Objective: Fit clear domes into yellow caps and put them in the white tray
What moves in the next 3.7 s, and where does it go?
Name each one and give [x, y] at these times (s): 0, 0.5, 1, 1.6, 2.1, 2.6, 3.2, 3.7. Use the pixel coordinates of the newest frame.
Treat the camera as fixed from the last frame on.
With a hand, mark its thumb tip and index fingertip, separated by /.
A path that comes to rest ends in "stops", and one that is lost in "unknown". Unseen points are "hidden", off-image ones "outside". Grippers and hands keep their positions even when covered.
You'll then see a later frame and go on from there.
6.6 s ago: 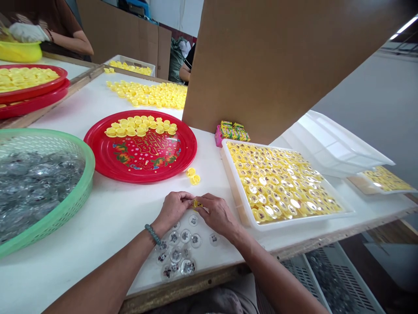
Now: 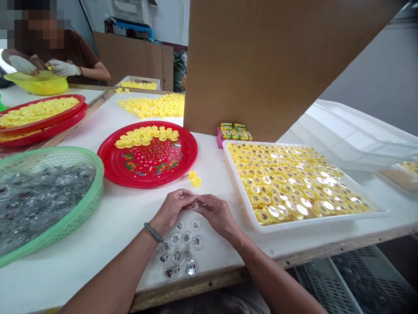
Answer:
yellow cap: [196, 181] [196, 181] [196, 181] [196, 181] [200, 181] [195, 200] [199, 206] [200, 206]
clear dome: [196, 205] [199, 200] [200, 202] [201, 208] [212, 198] [205, 201] [200, 205] [201, 205]
left hand: [197, 197]/[195, 197] [201, 200]/[198, 193] [201, 201]/[198, 192] [202, 208]/[198, 196] [204, 184]/[202, 180] [192, 206]/[197, 196] [196, 205]/[200, 200] [197, 206]/[199, 204]
right hand: [196, 209]/[192, 199] [198, 206]/[199, 196] [203, 203]/[204, 198] [199, 216]/[193, 205] [211, 202]/[211, 193] [204, 206]/[203, 197] [200, 211]/[199, 204] [201, 210]/[199, 204]

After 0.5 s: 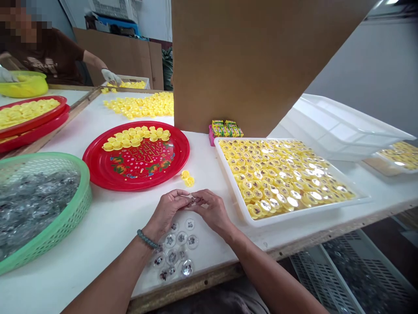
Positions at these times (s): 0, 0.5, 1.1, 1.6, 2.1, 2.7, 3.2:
yellow cap: [189, 181] [189, 181] [189, 181] [193, 180] [188, 199] [193, 206] [194, 205]
clear dome: [192, 200] [193, 201] [194, 208] [206, 197] [199, 199] [194, 204] [194, 204]
left hand: [193, 199]/[190, 193] [192, 200]/[190, 192] [194, 208]/[191, 195] [196, 183]/[194, 179] [185, 206]/[189, 196] [188, 205]/[192, 199] [190, 206]/[192, 203]
right hand: [190, 206]/[191, 196] [195, 202]/[197, 197] [191, 216]/[185, 205] [204, 200]/[204, 192] [197, 205]/[196, 196] [193, 210]/[192, 203] [194, 210]/[192, 204]

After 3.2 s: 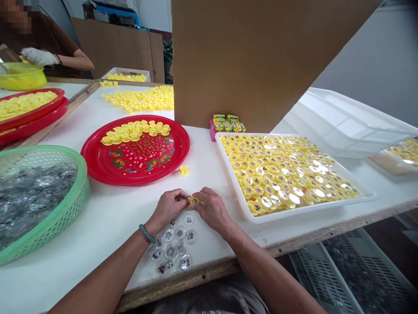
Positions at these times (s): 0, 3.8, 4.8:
yellow cap: [184, 170] [184, 170] [180, 184]
right hand: [194, 205]/[192, 199] [220, 246]/[215, 230] [185, 187]/[176, 181]

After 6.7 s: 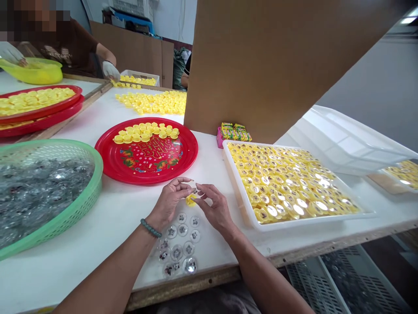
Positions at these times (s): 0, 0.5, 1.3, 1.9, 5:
clear dome: [197, 191] [203, 195] [196, 202] [197, 204] hidden
left hand: [195, 190]/[191, 181] [191, 203]/[192, 193] [191, 201]/[197, 189] [200, 199]/[197, 192] [209, 195]/[198, 192]
right hand: [196, 198]/[196, 184] [201, 199]/[198, 190] [196, 206]/[192, 200] [195, 207]/[193, 201] [299, 206]/[288, 197]

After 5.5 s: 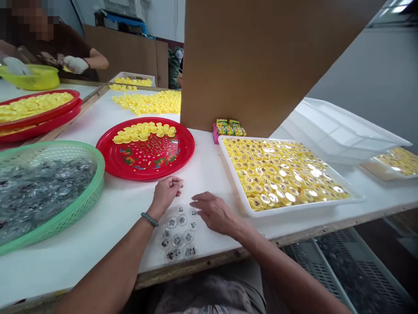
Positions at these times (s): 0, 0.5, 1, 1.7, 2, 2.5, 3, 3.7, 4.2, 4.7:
bunch of yellow caps: [164, 131] [164, 131] [164, 131] [161, 131] [161, 134] [170, 138] [168, 140] [184, 147] [194, 181] [194, 180]
left hand: [183, 183]/[182, 183] [184, 185]/[185, 185] [172, 167]/[174, 168] [161, 139]/[159, 131] [161, 138]/[158, 132] [167, 145]/[160, 132] [170, 144]/[166, 135] [186, 151]/[181, 142] [190, 188]/[191, 177] [185, 191]/[186, 182]
right hand: [200, 210]/[192, 208] [192, 204]/[191, 204] [176, 137]/[174, 138] [159, 129]/[160, 126] [161, 132]/[160, 130] [174, 142]/[168, 128] [171, 146]/[165, 135] [189, 154]/[181, 140] [196, 188]/[193, 171] [197, 214]/[189, 213]

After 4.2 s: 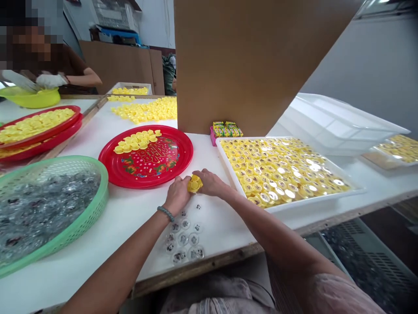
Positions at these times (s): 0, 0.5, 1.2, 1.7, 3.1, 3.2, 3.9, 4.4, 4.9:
yellow cap: hidden [185, 191] [186, 203] [184, 207] [183, 204] [185, 204] [189, 204] [191, 204] [213, 203]
clear dome: [198, 207] [197, 210] [203, 214] [200, 204] [193, 198] [197, 199] [191, 203] [192, 203] [214, 202]
left hand: [192, 191]/[192, 181] [186, 195]/[187, 186] [188, 207]/[192, 199] [191, 200]/[194, 198] [190, 204]/[189, 199] [187, 208]/[187, 200] [187, 203]/[194, 200] [199, 201]/[192, 200] [189, 198]/[189, 197]
right hand: [197, 191]/[193, 175] [200, 217]/[192, 216] [200, 219]/[201, 212] [203, 205]/[202, 204] [194, 204]/[193, 197] [197, 205]/[195, 197] [196, 207]/[190, 205] [195, 206]/[193, 207] [210, 189]/[208, 189]

